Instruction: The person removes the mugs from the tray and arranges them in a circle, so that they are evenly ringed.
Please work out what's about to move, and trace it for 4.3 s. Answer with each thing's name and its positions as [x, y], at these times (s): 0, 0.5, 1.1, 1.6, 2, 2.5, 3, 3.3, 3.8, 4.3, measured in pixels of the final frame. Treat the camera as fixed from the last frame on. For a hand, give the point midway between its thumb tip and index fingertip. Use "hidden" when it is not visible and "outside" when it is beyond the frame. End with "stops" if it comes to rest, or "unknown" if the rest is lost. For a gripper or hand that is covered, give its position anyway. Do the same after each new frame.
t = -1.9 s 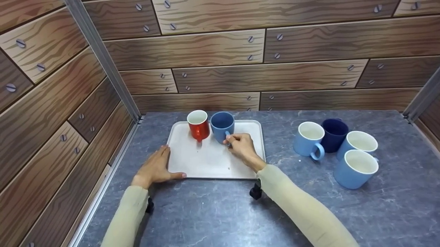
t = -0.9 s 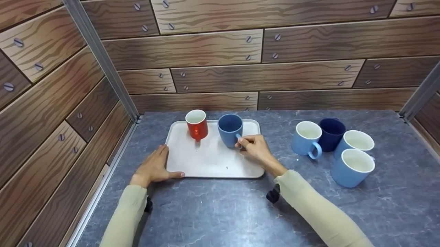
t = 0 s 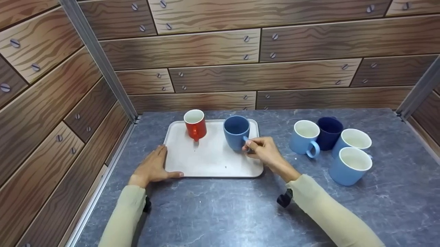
blue mug with blue interior: [236, 132] [239, 134] [247, 137] [257, 139] [262, 139] [268, 141] [279, 143] [286, 147] [297, 152] [302, 153]
right hand: [251, 148] [253, 150] [263, 152] [273, 154] [277, 155] [283, 157] [294, 160] [301, 163] [314, 168] [325, 160]

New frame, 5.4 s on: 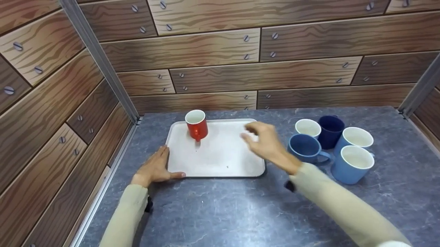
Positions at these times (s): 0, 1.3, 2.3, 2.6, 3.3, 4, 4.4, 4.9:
red mug with white interior: [197, 125] [196, 124] [197, 129] [203, 129] [217, 136] [245, 148] [257, 155] [272, 166]
right hand: [248, 134] [202, 137] [207, 141] [212, 143] [231, 151] [262, 164] [276, 171] [293, 182]

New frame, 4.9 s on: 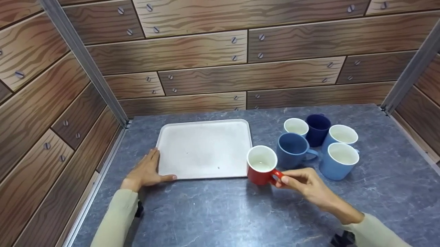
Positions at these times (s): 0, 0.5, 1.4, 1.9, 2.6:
red mug with white interior: [262, 165] [286, 171] [314, 173] stops
right hand: [283, 180] [310, 187] [337, 189] [337, 188] [337, 184]

